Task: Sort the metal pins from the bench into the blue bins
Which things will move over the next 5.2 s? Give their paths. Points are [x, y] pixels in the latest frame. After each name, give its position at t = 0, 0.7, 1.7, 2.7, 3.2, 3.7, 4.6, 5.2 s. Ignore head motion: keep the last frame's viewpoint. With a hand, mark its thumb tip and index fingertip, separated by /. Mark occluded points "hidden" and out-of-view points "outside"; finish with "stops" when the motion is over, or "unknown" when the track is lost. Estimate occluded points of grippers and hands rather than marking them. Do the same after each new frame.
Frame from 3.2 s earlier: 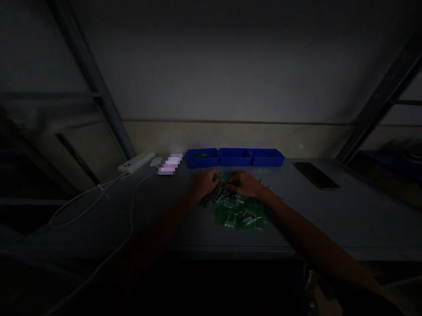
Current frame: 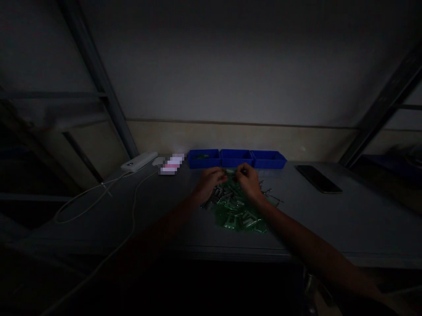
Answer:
small green bag of pins: [230, 174] [229, 173] [228, 170] [206, 157] stops
small green bag of pins: hidden hidden hidden [228, 181] [226, 169] [229, 166] [227, 170] [232, 172]
left hand: [225, 173]/[225, 175] [224, 175]/[225, 173] [224, 168]/[225, 167] [224, 176]/[227, 177] [221, 165]/[222, 166] [225, 170]/[223, 169] [223, 169]/[224, 163] [226, 167]/[230, 173]
right hand: [237, 173]/[237, 174] [237, 174]/[235, 175] [235, 175]/[230, 174] [233, 175]/[235, 163] [232, 169]/[234, 174] [233, 167]/[236, 173] [237, 166]/[235, 171] [237, 166]/[237, 166]

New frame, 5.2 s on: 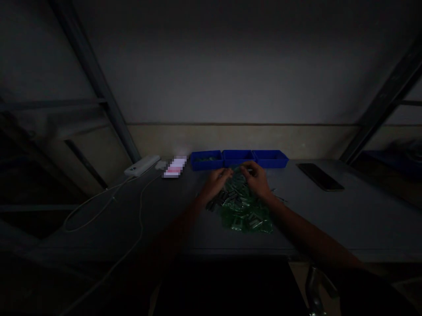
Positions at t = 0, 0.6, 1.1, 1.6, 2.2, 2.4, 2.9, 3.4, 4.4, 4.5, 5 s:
small green bag of pins: [237, 174] [206, 156] [209, 159] [209, 159] [209, 159] [209, 159] hidden hidden hidden hidden hidden
small green bag of pins: hidden hidden [232, 174] [239, 169] [235, 175] [238, 169] [224, 157] [206, 157] [206, 157] [206, 157] hidden
small green bag of pins: hidden hidden hidden hidden hidden hidden hidden [241, 182] [239, 172] [241, 171] [223, 165]
left hand: [230, 169]/[234, 174] [227, 163]/[218, 171] [227, 172]/[229, 177] [227, 175]/[236, 174] [230, 173]/[231, 171] [233, 178]/[237, 174] [218, 158]/[215, 156] [238, 180]/[239, 181] [234, 174]/[237, 170] [236, 177]/[240, 172] [216, 150]/[214, 153]
right hand: [241, 167]/[241, 168] [244, 171]/[242, 166] [238, 170]/[238, 171] [242, 169]/[244, 164] [238, 172]/[237, 176] [240, 169]/[241, 177] [243, 169]/[239, 170] [240, 179]/[243, 171] [240, 168]/[238, 174] [242, 167]/[240, 175] [239, 173]/[236, 177]

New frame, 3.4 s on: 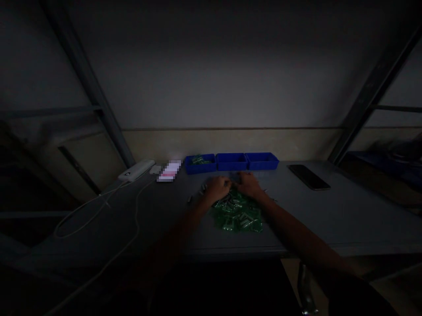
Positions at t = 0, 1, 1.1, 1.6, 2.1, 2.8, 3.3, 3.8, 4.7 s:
small green bag of pins: [233, 184] [230, 175] [231, 174] [215, 168] [200, 163] [200, 163] [200, 163] [200, 163] hidden
small green bag of pins: hidden hidden hidden [228, 175] [227, 172] [230, 175] [226, 176] [230, 173] [207, 154]
left hand: [230, 183]/[232, 184] [226, 177]/[229, 173] [228, 180]/[232, 175] [209, 154]/[207, 157] [213, 162]/[217, 178] [223, 176]/[225, 173] [219, 168]/[226, 178] [224, 174]/[225, 172] [209, 150]/[210, 159]
right hand: [233, 182]/[236, 174] [231, 171]/[230, 177] [233, 170]/[232, 178] [231, 176]/[228, 180] [231, 175]/[226, 171] [236, 166]/[231, 182] [232, 176]/[226, 174] [235, 169]/[233, 178] [234, 174]/[231, 165]

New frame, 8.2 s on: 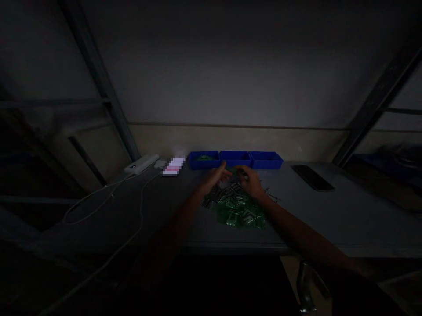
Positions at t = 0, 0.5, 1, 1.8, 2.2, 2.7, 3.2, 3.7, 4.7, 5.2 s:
small green bag of pins: [235, 173] [214, 153] [205, 158] stops
small green bag of pins: hidden hidden hidden [238, 171] [230, 168] [234, 171] [237, 168] [234, 169] stops
left hand: [227, 164]/[231, 175] [214, 152]/[216, 160] [214, 167]/[215, 170] [228, 168]/[231, 178] [230, 166]/[230, 170] [227, 174]/[232, 173] [229, 174]/[231, 174] [233, 174]/[231, 173] [229, 171]/[233, 160] [228, 170]/[233, 167]
right hand: [239, 175]/[233, 170] [242, 171]/[238, 166] [237, 196]/[232, 193] [243, 166]/[241, 167] [234, 179]/[226, 178] [238, 165]/[238, 176] [241, 168]/[242, 171] [239, 172]/[238, 173] [233, 177]/[233, 176] [234, 176]/[235, 176]

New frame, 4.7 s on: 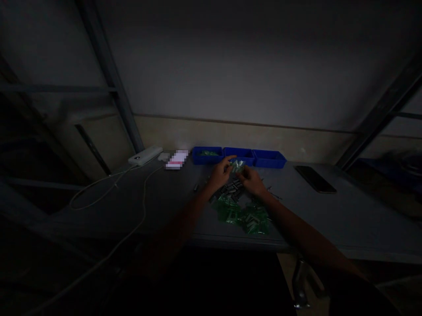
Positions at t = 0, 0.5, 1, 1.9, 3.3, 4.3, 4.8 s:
small green bag of pins: [237, 167] [237, 168] [239, 170] [236, 165] hidden [210, 152] [210, 152]
pile of green bags and metal pins: [241, 211] [241, 211] [241, 211] [241, 211] [241, 211] [238, 198] [240, 198]
left hand: [232, 167]/[237, 157] [231, 167]/[236, 164] [234, 167]/[236, 169] [232, 163]/[233, 164] [223, 150]/[216, 153] [230, 186]/[228, 178] [231, 164]/[231, 167]
right hand: [236, 174]/[236, 173] [237, 172]/[238, 173] [238, 170]/[238, 166] [242, 171]/[239, 171] [249, 169]/[245, 167] [241, 193]/[243, 186] [227, 172]/[229, 162]

